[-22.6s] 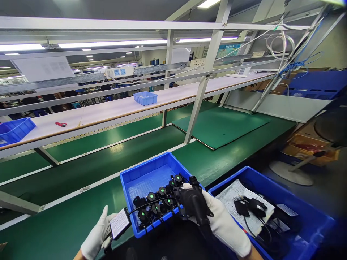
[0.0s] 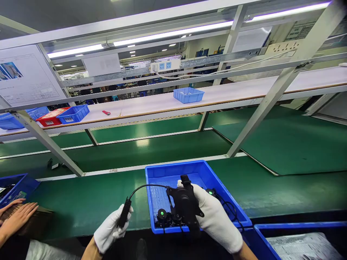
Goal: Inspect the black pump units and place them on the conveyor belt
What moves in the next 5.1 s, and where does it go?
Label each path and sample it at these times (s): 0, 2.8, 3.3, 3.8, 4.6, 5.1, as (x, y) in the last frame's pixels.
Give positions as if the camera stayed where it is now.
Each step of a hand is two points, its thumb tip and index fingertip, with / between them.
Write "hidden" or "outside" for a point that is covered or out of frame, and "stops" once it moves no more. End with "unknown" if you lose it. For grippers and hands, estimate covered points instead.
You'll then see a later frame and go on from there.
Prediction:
black pump unit with cable and adapter: (185, 204) (197, 216) (195, 199) (158, 150) (141, 142) (137, 144)
right hand: (184, 207)/(177, 188) (197, 210)/(193, 196) (208, 202)/(197, 202) (169, 161)/(172, 164) (145, 147)/(147, 147) (173, 167)/(175, 166)

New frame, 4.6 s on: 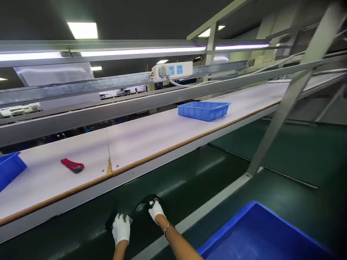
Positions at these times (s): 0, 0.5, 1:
black pump unit with cable and adapter: (151, 202) (154, 226) (154, 226)
right hand: (155, 204)/(157, 201) outside/(249, 255) outside

